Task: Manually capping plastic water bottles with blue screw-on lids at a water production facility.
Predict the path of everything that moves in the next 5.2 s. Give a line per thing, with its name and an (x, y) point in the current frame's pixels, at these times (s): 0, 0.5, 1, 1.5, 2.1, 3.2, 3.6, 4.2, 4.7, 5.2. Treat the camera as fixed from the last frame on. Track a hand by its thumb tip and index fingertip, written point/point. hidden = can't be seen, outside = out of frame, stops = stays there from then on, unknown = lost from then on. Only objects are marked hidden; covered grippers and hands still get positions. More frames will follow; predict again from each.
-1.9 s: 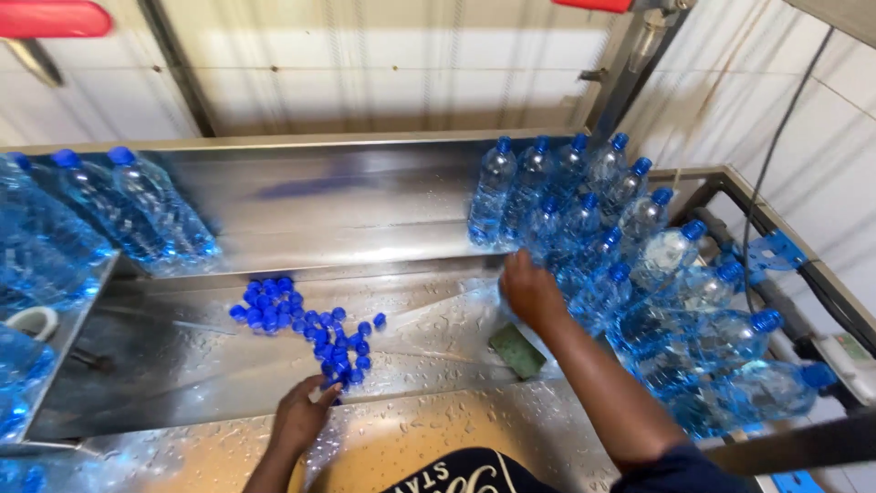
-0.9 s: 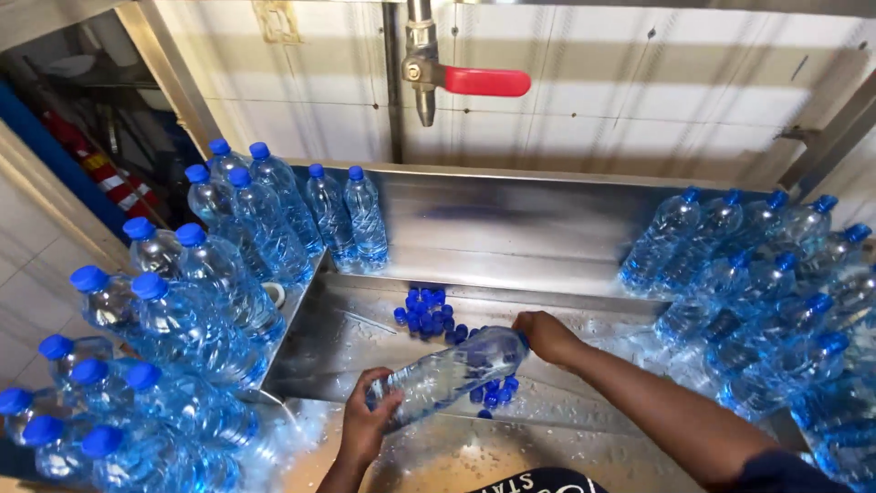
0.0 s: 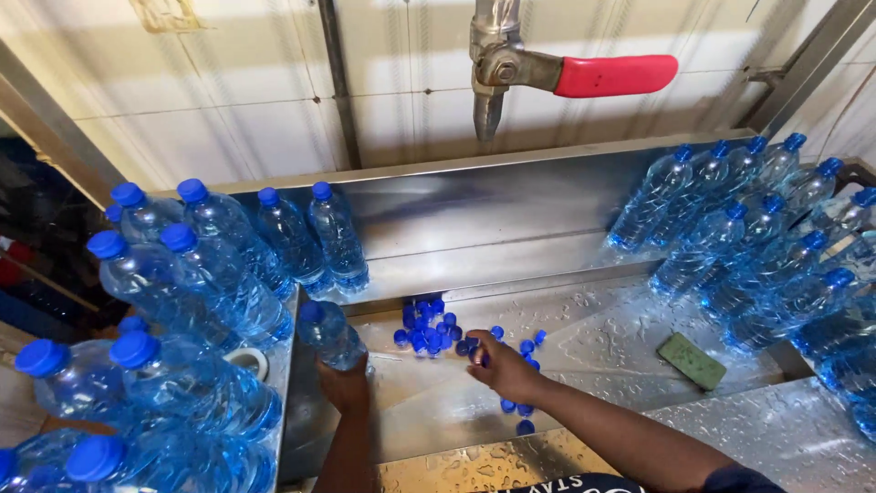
small blue water bottle: (331, 336) (321, 312) (328, 316) stops
small blue water bottle: (695, 252) (695, 252) (695, 252) (695, 252) (695, 252) (595, 373) (536, 409) (470, 423) (425, 400) (324, 373)
pile of blue bottle caps: (452, 340) (452, 340) (475, 360) (532, 374) (549, 367) stops
left hand: (367, 352)/(326, 353) (358, 335)/(307, 328) (427, 334)/(395, 317) (509, 369)/(517, 349) (570, 368)/(545, 352) (496, 378)/(506, 377) (445, 408)/(440, 409) (390, 410)/(399, 415) (431, 428)/(389, 383) (367, 377)/(326, 379)
right hand: (469, 371)/(465, 337) (559, 384)/(571, 366) (543, 408)/(545, 385) (564, 400)/(565, 381) (706, 254)/(680, 263) (651, 304)/(631, 301) (607, 327)/(579, 336) (540, 345)/(527, 350) (449, 342)/(456, 349) (470, 396)/(469, 380)

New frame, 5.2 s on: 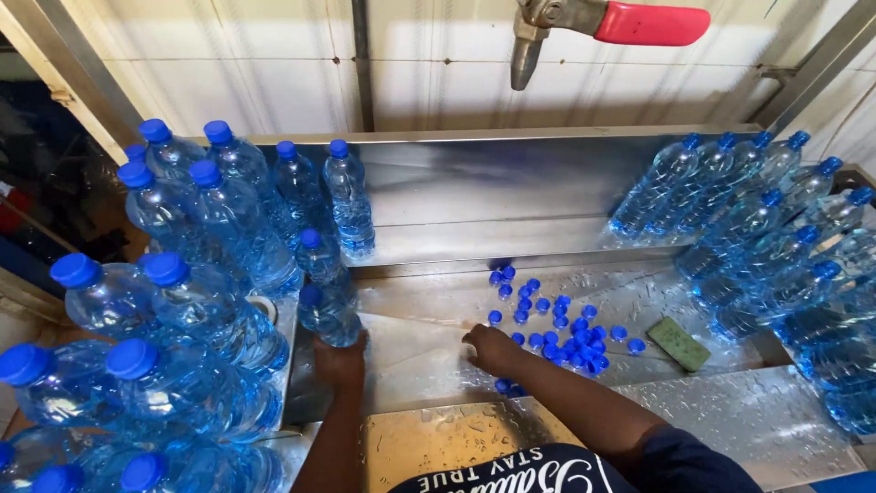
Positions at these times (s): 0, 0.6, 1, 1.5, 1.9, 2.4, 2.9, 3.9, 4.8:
small blue water bottle: (331, 318) (339, 296) stops
small blue water bottle: (769, 301) (769, 301) (767, 288) (766, 302) (626, 327) (524, 343) (507, 364) (356, 305) (331, 337)
left hand: (368, 332)/(328, 332) (365, 321)/(311, 328) (456, 325)/(426, 324) (516, 333)/(495, 336) (519, 323)/(542, 325) (440, 362)/(448, 356) (478, 412)/(451, 367) (383, 338)/(333, 325) (490, 334)/(456, 322)
right hand: (467, 355)/(466, 342) (525, 310)/(520, 310) (798, 236)/(804, 240) (757, 282)/(758, 274) (708, 269)/(684, 274) (590, 281)/(575, 267) (548, 297)/(552, 321) (452, 285)/(450, 277) (623, 262)/(623, 258)

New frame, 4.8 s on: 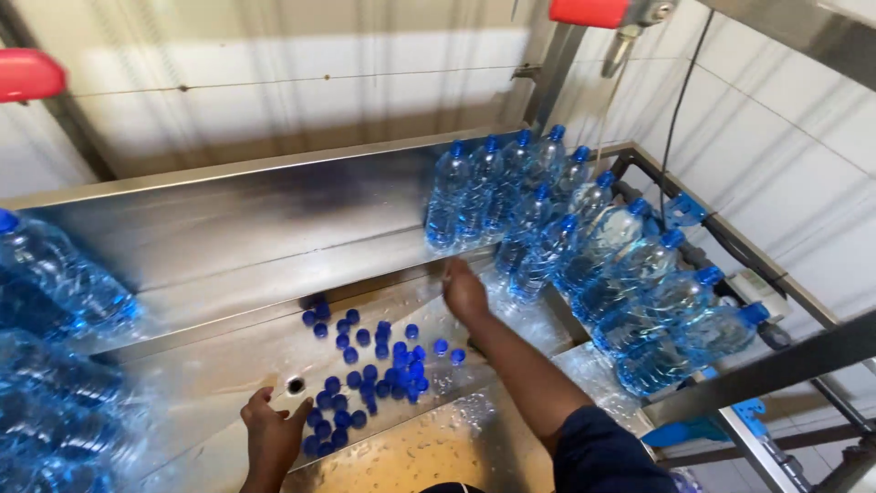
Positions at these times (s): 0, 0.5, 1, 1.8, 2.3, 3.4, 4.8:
small blue water bottle: (542, 259) (546, 261) (478, 304) (292, 401) (277, 438) (130, 337) (117, 352)
small blue water bottle: (446, 196) (446, 196) (446, 196) (446, 196) (446, 196) (446, 196) (467, 193)
left hand: (307, 398)/(271, 391) (398, 369)/(377, 366) (361, 352)/(387, 357) (193, 451)/(202, 438) outside/(211, 463) (153, 337)/(126, 362) (325, 371)/(319, 377)
right hand: (447, 280)/(446, 277) (564, 212)/(561, 211) (510, 260)/(508, 261) (379, 300)/(364, 314) (334, 329)/(342, 350) (336, 328)/(332, 320) (472, 141)/(466, 136)

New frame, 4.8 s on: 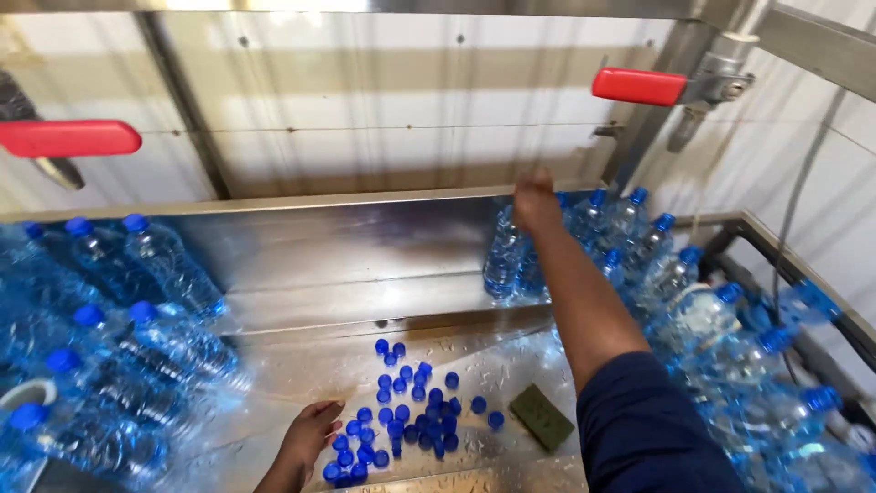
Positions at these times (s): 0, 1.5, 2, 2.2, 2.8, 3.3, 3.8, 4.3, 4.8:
small blue water bottle: (506, 252) (233, 469) (169, 441) (104, 432) (168, 398) (164, 381) stops
small blue water bottle: (602, 278) (602, 278) (602, 278) (602, 278) (602, 278) (602, 278) (586, 296) (552, 319) (404, 436)
left hand: (340, 400)/(336, 405) (174, 470)/(193, 454) (213, 483)/(173, 441) (248, 433)/(238, 418) (237, 417)/(219, 417) (333, 461)/(323, 468) (360, 443)/(348, 438) (367, 435)/(373, 437) (355, 466)/(328, 423)
right hand: (521, 202)/(517, 197) (365, 379)/(356, 388) (291, 352)/(294, 360) (180, 367)/(194, 369) (355, 458)/(363, 441) (438, 390)/(441, 390) (596, 238)/(604, 237) (543, 300)/(548, 306) (477, 385)/(467, 394)

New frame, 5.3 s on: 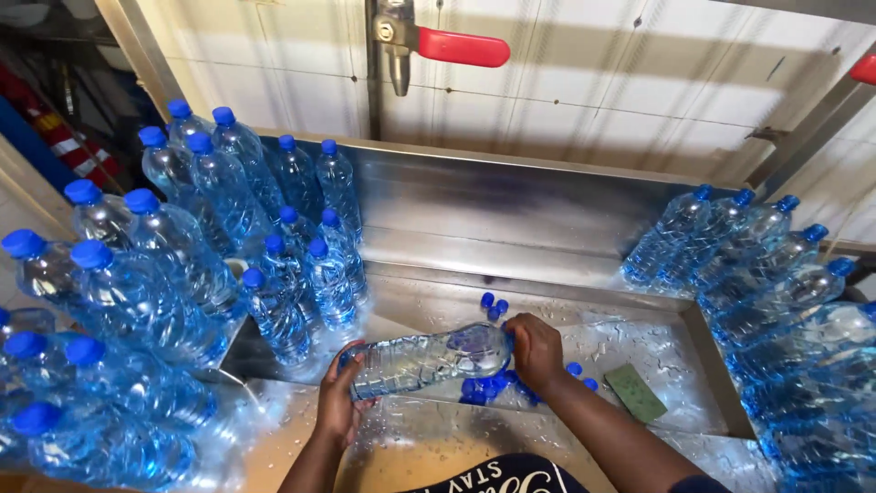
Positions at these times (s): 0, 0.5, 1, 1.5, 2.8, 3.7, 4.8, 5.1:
small blue water bottle: (427, 362) (401, 374) (373, 358) (300, 329) (320, 303) stops
small blue water bottle: (665, 236) (665, 236) (665, 236) (665, 236) (665, 236) (632, 268) (409, 356) (393, 353)
left hand: (359, 359)/(356, 345) (345, 352)/(356, 361) (344, 407)/(313, 375) (353, 374)/(349, 358) (480, 377)/(461, 365) (493, 356)/(494, 360) (327, 359)/(340, 360) (322, 360)/(330, 358)
right hand: (515, 323)/(502, 329) (494, 347)/(500, 356) (458, 305)/(461, 334) (292, 307)/(308, 296) (641, 250)/(635, 255) (631, 262)/(623, 244) (475, 306)/(475, 325) (477, 304)/(482, 326)

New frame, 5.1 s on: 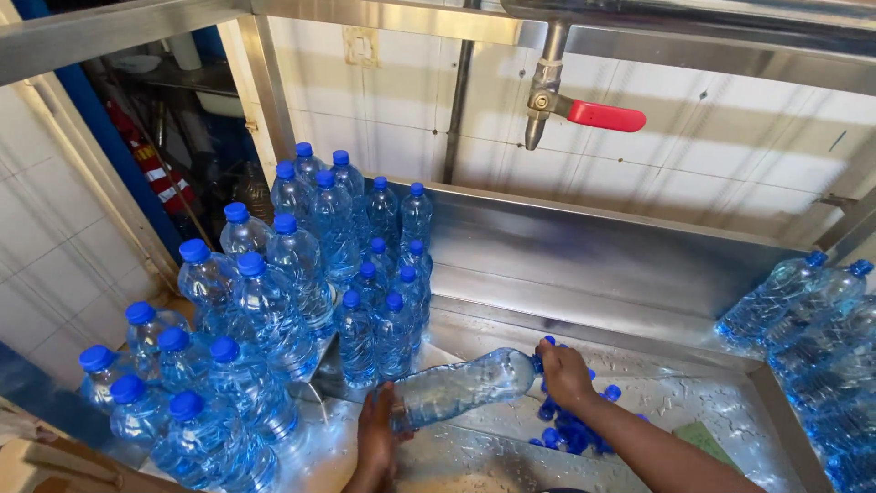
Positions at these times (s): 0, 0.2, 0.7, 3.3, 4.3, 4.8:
small blue water bottle: (458, 388) (464, 418) (365, 368) (366, 355) stops
small blue water bottle: (769, 299) (769, 299) (769, 299) (727, 303) (494, 420) (490, 424)
left hand: (393, 388)/(396, 388) (431, 469)/(423, 407) (383, 399)/(355, 373) (486, 414)/(476, 414) (500, 426)/(445, 370) (494, 435)/(465, 379)
right hand: (543, 346)/(545, 369) (524, 358)/(523, 388) (350, 329)/(359, 330) (721, 278)/(713, 269) (428, 381)/(431, 381) (436, 391)/(432, 396)

